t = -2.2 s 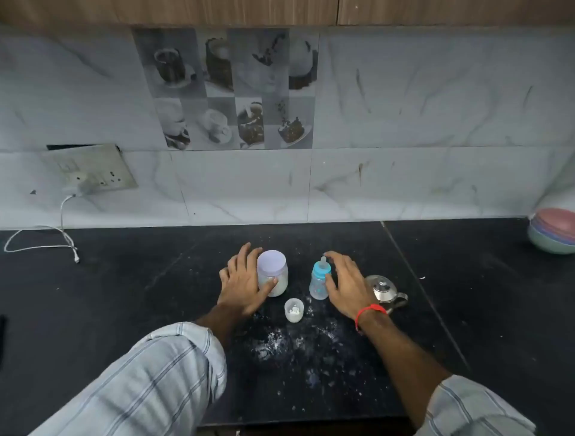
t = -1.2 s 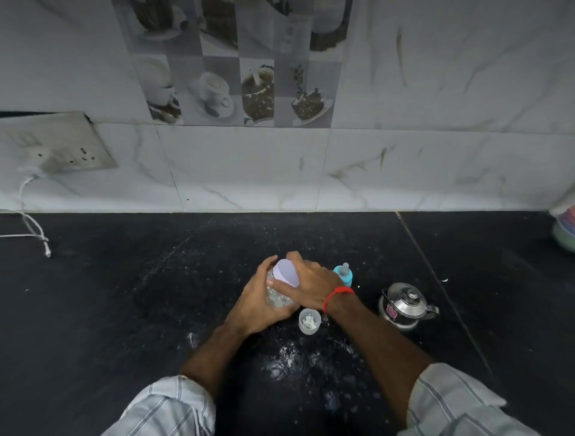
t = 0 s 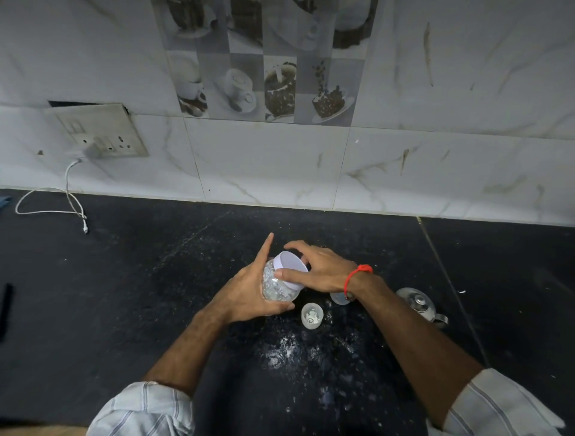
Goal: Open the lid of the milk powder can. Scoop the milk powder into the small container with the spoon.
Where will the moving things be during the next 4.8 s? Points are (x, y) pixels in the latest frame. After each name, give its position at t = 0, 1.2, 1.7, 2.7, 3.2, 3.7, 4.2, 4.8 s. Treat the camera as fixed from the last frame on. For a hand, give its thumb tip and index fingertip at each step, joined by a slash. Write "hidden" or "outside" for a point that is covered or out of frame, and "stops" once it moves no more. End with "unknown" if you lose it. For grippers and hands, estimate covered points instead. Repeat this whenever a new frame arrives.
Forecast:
clear milk powder jar: (279, 284) (256, 291) (260, 297) (276, 310) (275, 307) (280, 303) (274, 304) (270, 290)
lavender jar lid: (291, 268) (274, 347) (275, 351) stops
small measuring spoon: hidden hidden hidden hidden (305, 297) hidden hidden (290, 281)
left hand: (294, 309)/(270, 232) (272, 321)/(244, 254) (273, 327)/(257, 268) (279, 349)/(286, 267) (278, 345)/(279, 253) (283, 342)/(287, 251) (278, 347)/(284, 255) (279, 331)/(263, 247)
right hand: (277, 275)/(282, 246) (273, 368)/(286, 349) (272, 364)/(282, 345) (285, 318)/(294, 328) (296, 298)/(293, 295) (305, 283)/(301, 295) (290, 306)/(293, 312) (309, 283)/(304, 282)

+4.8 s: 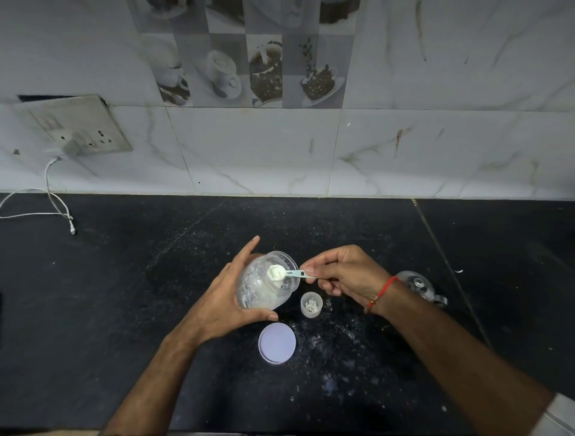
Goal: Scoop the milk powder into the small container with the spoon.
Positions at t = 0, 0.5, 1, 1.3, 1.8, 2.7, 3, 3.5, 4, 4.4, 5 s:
clear milk powder jar: (267, 282) (258, 284) (262, 288) (267, 289) (271, 289) (298, 296) (300, 285) (297, 279) (283, 274) (264, 276) (278, 277)
small measuring spoon: (287, 272) (315, 279) (318, 303) (318, 303) (318, 303) hidden hidden hidden (303, 268) (319, 274) (322, 305)
left hand: (279, 324)/(257, 239) (273, 321)/(248, 245) (275, 326)/(251, 250) (280, 326)/(255, 250) (284, 326)/(258, 247) (304, 337)/(292, 247) (309, 320)/(299, 232) (304, 312)/(305, 238) (293, 311)/(267, 229) (277, 313)/(247, 235) (292, 310)/(261, 239)
right hand: (307, 273)/(301, 272) (331, 286)/(330, 283) (333, 307)/(330, 304) (332, 310)/(330, 307) (334, 310)/(332, 308) (313, 284)/(311, 291) (319, 293)/(317, 294) (319, 297)/(311, 289) (319, 268)/(313, 267) (334, 286)/(332, 280) (333, 312)/(334, 310)

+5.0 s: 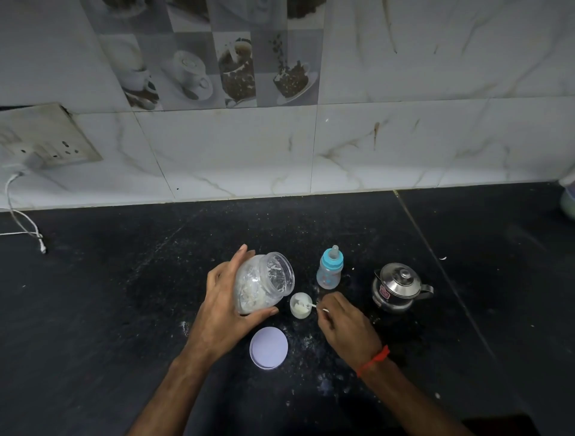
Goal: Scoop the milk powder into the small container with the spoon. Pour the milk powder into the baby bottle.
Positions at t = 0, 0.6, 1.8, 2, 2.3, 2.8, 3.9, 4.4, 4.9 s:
clear milk powder jar: (263, 282) (262, 284) (236, 289) (234, 292) stops
lavender jar lid: (269, 348) (269, 348) (269, 348) (263, 348) (256, 307) (224, 272) (272, 350) stops
small measuring spoon: (311, 306) (319, 286) hidden hidden hidden hidden hidden hidden hidden
left hand: (280, 314)/(243, 244) (278, 317)/(243, 246) (256, 313)/(230, 271) (253, 315)/(228, 273) (252, 310)/(228, 272) (249, 311)/(223, 269) (265, 313)/(225, 268) (322, 286)/(303, 254) (333, 282)/(319, 256)
right hand: (323, 312)/(324, 309) (333, 295)/(331, 292) (262, 353)/(260, 319) (259, 371)/(250, 329) (245, 323)/(247, 288) (221, 291)/(235, 266) (279, 319)/(280, 324) (363, 276)/(367, 268) (318, 259)/(328, 248)

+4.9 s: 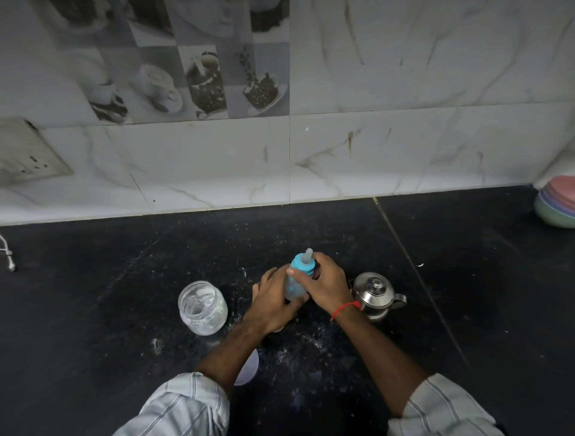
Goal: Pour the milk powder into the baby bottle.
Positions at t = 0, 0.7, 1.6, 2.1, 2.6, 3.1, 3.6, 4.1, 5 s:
small translucent cup: (276, 318) (276, 318) (276, 318) (291, 285) (302, 258) (304, 252) (306, 252) (308, 253) (308, 257)
baby bottle: (296, 285) (280, 279) (249, 277) (254, 278) (285, 288) (292, 284) (295, 283) (296, 283) (300, 284)
blue bottle cap with nipple: (304, 262) (315, 248) (297, 348) stops
left hand: (307, 294)/(294, 267) (295, 292)/(286, 271) (268, 286)/(250, 266) (266, 288)/(251, 263) (297, 299)/(285, 271) (304, 296)/(294, 268) (308, 297)/(299, 268) (310, 295)/(299, 268) (312, 295)/(302, 269)
right hand: (290, 271)/(302, 259) (307, 261)/(314, 235) (276, 328)/(285, 290) (286, 303)/(291, 274) (308, 270)/(291, 247) (318, 272)/(285, 254) (315, 273)/(288, 248) (323, 275)/(291, 255) (325, 276)/(290, 259)

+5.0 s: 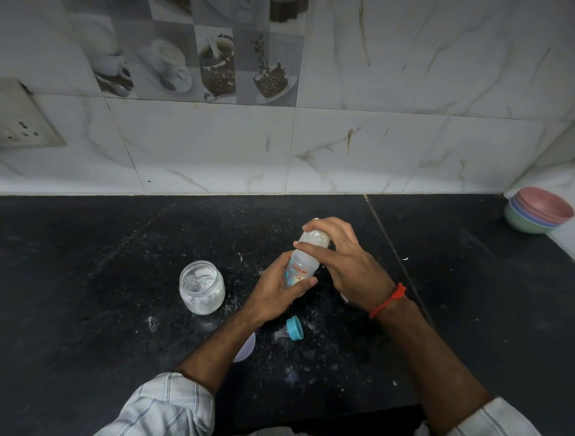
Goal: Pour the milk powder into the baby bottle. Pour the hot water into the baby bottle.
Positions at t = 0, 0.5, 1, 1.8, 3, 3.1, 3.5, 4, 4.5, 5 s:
small translucent cup: (314, 240) (319, 236) (323, 242) (293, 284) hidden hidden hidden hidden hidden hidden
baby bottle: (301, 267) (299, 269) (292, 269) (261, 274) (305, 271) (308, 272) (317, 276) (324, 279) stops
small steel kettle: (371, 279) (371, 279) (371, 279) (371, 279) (382, 281) (386, 275) (410, 262) (391, 253) (385, 252) (376, 249)
left hand: (313, 277)/(303, 253) (312, 280)/(300, 255) (305, 281)/(294, 256) (277, 282)/(263, 260) (322, 282)/(307, 253) (323, 283)/(309, 254) (330, 288)/(320, 259) (338, 290)/(327, 260) stops
right hand: (327, 259)/(298, 241) (326, 257)/(301, 238) (317, 259)/(319, 225) (287, 294)/(298, 271) (388, 275)/(390, 284) (397, 268)/(394, 276) (402, 235)/(405, 245) (370, 227)/(382, 236) (357, 225)/(364, 229) (349, 226)/(357, 227)

